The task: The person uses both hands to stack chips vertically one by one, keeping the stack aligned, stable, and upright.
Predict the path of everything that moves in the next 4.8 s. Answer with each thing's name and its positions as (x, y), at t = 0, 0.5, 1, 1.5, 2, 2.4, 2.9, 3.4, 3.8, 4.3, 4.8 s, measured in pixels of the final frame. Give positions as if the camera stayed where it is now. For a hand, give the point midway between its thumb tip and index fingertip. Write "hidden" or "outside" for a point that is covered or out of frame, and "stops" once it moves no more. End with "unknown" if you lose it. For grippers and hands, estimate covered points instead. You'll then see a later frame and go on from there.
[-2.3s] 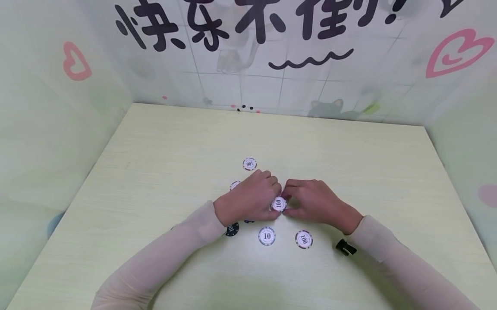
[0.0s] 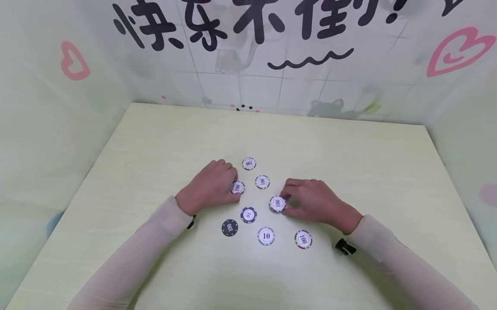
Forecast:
white 100 poker chip: (238, 188) (242, 187) (246, 190) (252, 194) (260, 196) (268, 198) (275, 200) (279, 202) stops
left hand: (228, 189) (233, 188) (237, 191) (243, 194) (251, 196) (259, 197) (266, 199) (271, 201) (272, 202) (272, 203) (265, 197)

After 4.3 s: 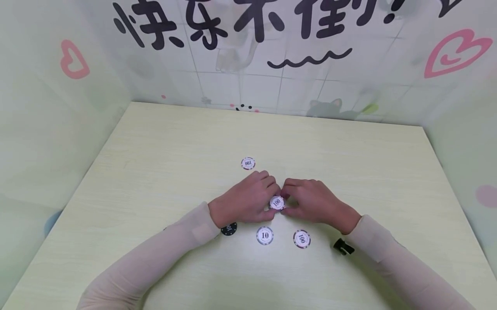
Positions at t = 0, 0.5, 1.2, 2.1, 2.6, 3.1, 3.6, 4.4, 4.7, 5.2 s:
white 100 poker chip: hidden hidden (262, 182) (259, 186) (260, 184) (262, 186) (262, 186) (265, 189) (267, 192) (271, 195)
left hand: (270, 201) (262, 195) (255, 182) (250, 186) (251, 185) (253, 187) (254, 187) (257, 190) (260, 192) (264, 195)

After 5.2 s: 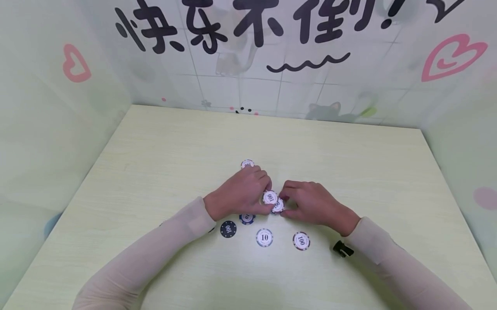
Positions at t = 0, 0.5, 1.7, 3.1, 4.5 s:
left hand: (263, 197) (267, 201) (269, 203) (252, 169) (237, 171)

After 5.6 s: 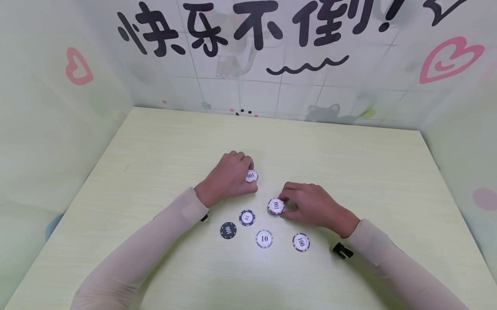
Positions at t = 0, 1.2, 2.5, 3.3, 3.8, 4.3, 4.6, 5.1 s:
white 100 poker chip: (252, 176) (257, 181) (265, 188) (270, 195) (274, 200) (275, 203) stops
left hand: (244, 177) (251, 182) (259, 190) (265, 197) (268, 200) stops

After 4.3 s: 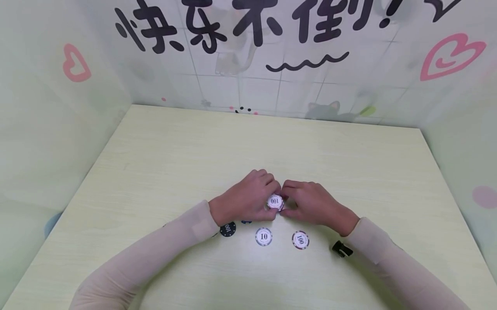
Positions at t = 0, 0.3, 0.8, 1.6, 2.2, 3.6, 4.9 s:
white 100 poker chip with red edge marks: (300, 239) (300, 239) (300, 239) (300, 239) (300, 239) (301, 239) (299, 217)
right hand: (274, 206) (273, 206) (273, 206) (273, 207) (278, 208) (293, 240) (292, 217)

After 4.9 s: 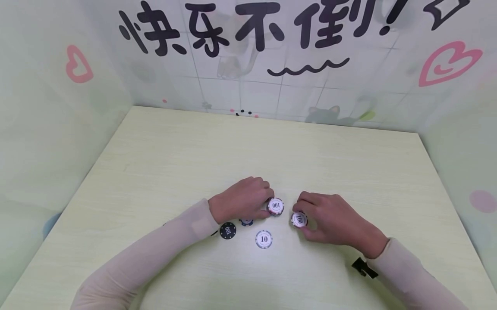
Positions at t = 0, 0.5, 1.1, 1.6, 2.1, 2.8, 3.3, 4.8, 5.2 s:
white 100 poker chip with red edge marks: (299, 220) (297, 215) (293, 214) (289, 212) (284, 209) (278, 207) stops
left hand: (262, 208) (261, 209) (261, 209) (261, 209) (261, 210) (261, 208) (261, 208) (251, 207) (241, 214)
right hand: (292, 220) (290, 216) (286, 214) (282, 213) (276, 210) (270, 207) (269, 207) (274, 208) (273, 209)

